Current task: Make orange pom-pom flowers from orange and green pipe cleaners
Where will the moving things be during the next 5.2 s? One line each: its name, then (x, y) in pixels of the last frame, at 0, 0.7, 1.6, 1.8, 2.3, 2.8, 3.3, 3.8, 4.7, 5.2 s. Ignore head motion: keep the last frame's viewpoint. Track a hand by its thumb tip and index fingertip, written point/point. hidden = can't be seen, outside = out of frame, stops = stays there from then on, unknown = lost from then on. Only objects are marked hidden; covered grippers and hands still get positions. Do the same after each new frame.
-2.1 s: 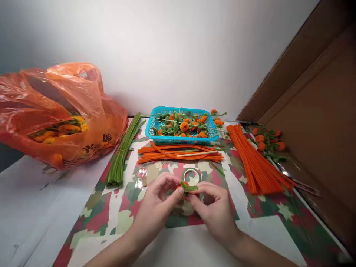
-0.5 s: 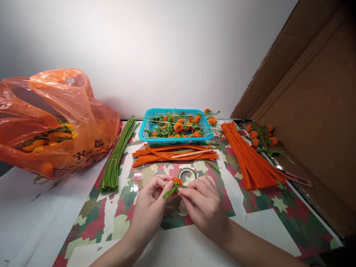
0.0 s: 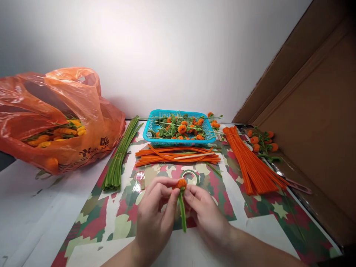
orange pom-pom flower with green stem: (182, 189) (179, 185) (185, 192) (179, 183) (180, 186) (183, 183) (187, 188) (187, 191) (185, 192) (188, 205)
left hand: (175, 192)/(175, 204) (180, 181)/(177, 189) (177, 195)/(182, 204) (174, 179)/(171, 193) (179, 184)/(175, 195) (182, 189)/(180, 184) (185, 194)/(186, 192) (188, 192)/(185, 194) (186, 197)/(185, 197) (191, 200)/(187, 205)
right hand: (182, 188)/(183, 201) (187, 194)/(181, 192) (183, 190)/(180, 201) (192, 183)/(190, 191) (186, 190)/(185, 184) (185, 195)/(187, 193) (187, 192)/(182, 189) (193, 198)/(186, 199) (197, 196)/(189, 198) (193, 196)/(191, 182)

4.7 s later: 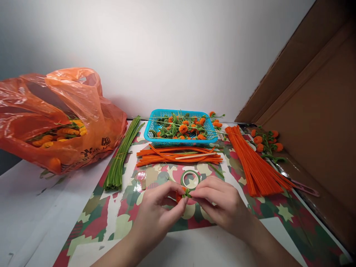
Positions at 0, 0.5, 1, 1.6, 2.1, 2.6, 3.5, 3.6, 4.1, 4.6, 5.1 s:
orange pom-pom flower with green stem: (185, 193) (188, 207) (188, 235) (177, 205) (183, 198) (184, 213) (185, 233) (184, 239) (184, 219) (187, 199) (184, 187)
left hand: (187, 198)/(186, 198) (192, 201)/(188, 207) (197, 229)/(190, 230) (183, 194)/(180, 202) (186, 192)/(180, 199) (190, 206)/(188, 211) (190, 227)/(198, 235) (189, 234)/(196, 244) (189, 210)/(188, 214) (188, 197)/(189, 188) (178, 197)/(182, 187)
right hand: (197, 197)/(189, 199) (194, 197)/(191, 184) (189, 220)/(194, 224) (178, 190)/(176, 188) (184, 185)/(187, 188) (188, 199)/(187, 204) (192, 219)/(188, 219) (192, 225)/(189, 223) (188, 208)/(185, 211) (189, 191)/(186, 193) (185, 192)/(190, 195)

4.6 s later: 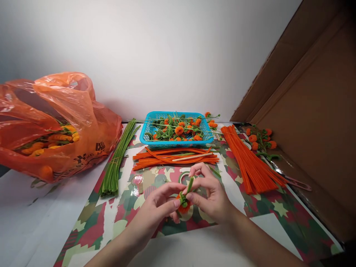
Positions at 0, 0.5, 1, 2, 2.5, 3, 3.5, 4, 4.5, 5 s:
orange pom-pom flower with green stem: (184, 201) (181, 189) (185, 192) (184, 195) (184, 195) (179, 197) (179, 188) (180, 195) (181, 198) (177, 189)
left hand: (184, 199)/(186, 189) (175, 199)/(179, 190) (175, 199)/(181, 195) (181, 195)/(182, 192) (178, 196)/(182, 196) (180, 193)/(179, 200) (176, 185)/(175, 191) (178, 191)/(182, 187) (177, 194)/(183, 195) (177, 186)/(177, 182)
right hand: (186, 193)/(183, 195) (182, 195)/(187, 196) (184, 191)/(190, 204) (188, 188)/(193, 198) (185, 187)/(189, 200) (185, 193)/(187, 204) (189, 183)/(190, 195) (183, 193)/(184, 198) (184, 192)/(185, 200) (184, 195)/(188, 200)

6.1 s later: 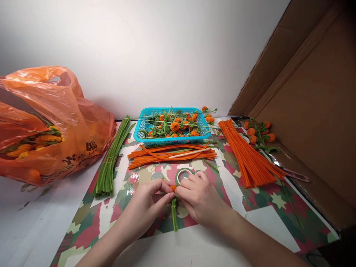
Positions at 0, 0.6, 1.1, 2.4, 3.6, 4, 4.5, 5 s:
orange pom-pom flower with green stem: (174, 197) (174, 193) (175, 187) (165, 184) (174, 189) (175, 190) (176, 191) (176, 187)
left hand: (173, 192)/(172, 200) (170, 190)/(172, 196) (173, 183)/(171, 188) (163, 183)/(164, 181) (171, 185)/(171, 191) (171, 188)/(172, 194) (171, 184)/(170, 189) (175, 187)/(179, 190)
right hand: (180, 194)/(183, 198) (181, 189)/(182, 197) (184, 184)/(187, 192) (178, 190)/(181, 195) (177, 187)/(175, 188) (178, 188)/(177, 191) (180, 187)/(181, 193) (180, 184)/(180, 190)

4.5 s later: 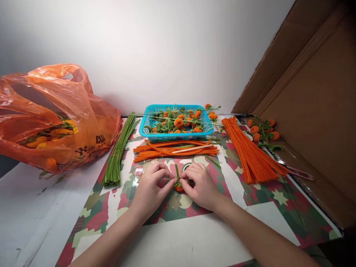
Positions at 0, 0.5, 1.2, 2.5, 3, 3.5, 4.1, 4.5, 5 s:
orange pom-pom flower with green stem: (179, 183) (178, 180) (175, 183) (174, 182) (177, 180) (173, 180) (172, 191) (175, 183) (181, 175)
left hand: (174, 177)/(172, 181) (178, 179)/(181, 183) (173, 179)/(173, 186) (178, 191)/(174, 178) (174, 173)/(178, 183) (178, 180)/(174, 188) (178, 185)/(178, 192) (176, 186)/(177, 182) (174, 181)/(177, 183)
right hand: (183, 180)/(183, 185) (182, 177)/(182, 183) (178, 179)/(175, 180) (179, 178)/(180, 182) (180, 175)/(180, 177) (177, 178)/(183, 184) (176, 184)/(176, 184) (178, 179)/(181, 183) (177, 175)/(180, 180)

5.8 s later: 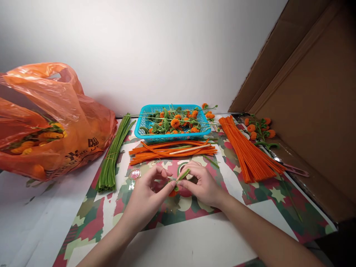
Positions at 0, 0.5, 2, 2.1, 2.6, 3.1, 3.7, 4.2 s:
orange pom-pom flower with green stem: (175, 187) (178, 182) (177, 192) (177, 191) (172, 187) (176, 190) (179, 179) (179, 197)
left hand: (176, 180)/(171, 180) (178, 184)/(179, 186) (182, 185)/(179, 194) (181, 184)/(179, 192) (180, 186)/(180, 193) (180, 183)/(181, 190) (176, 182)/(178, 181) (182, 189)/(181, 197)
right hand: (177, 181)/(181, 185) (177, 181)/(182, 185) (179, 180)/(183, 186) (179, 179)/(183, 185) (178, 179)/(181, 185) (179, 179)/(183, 186) (181, 175)/(182, 182) (179, 182)/(178, 189)

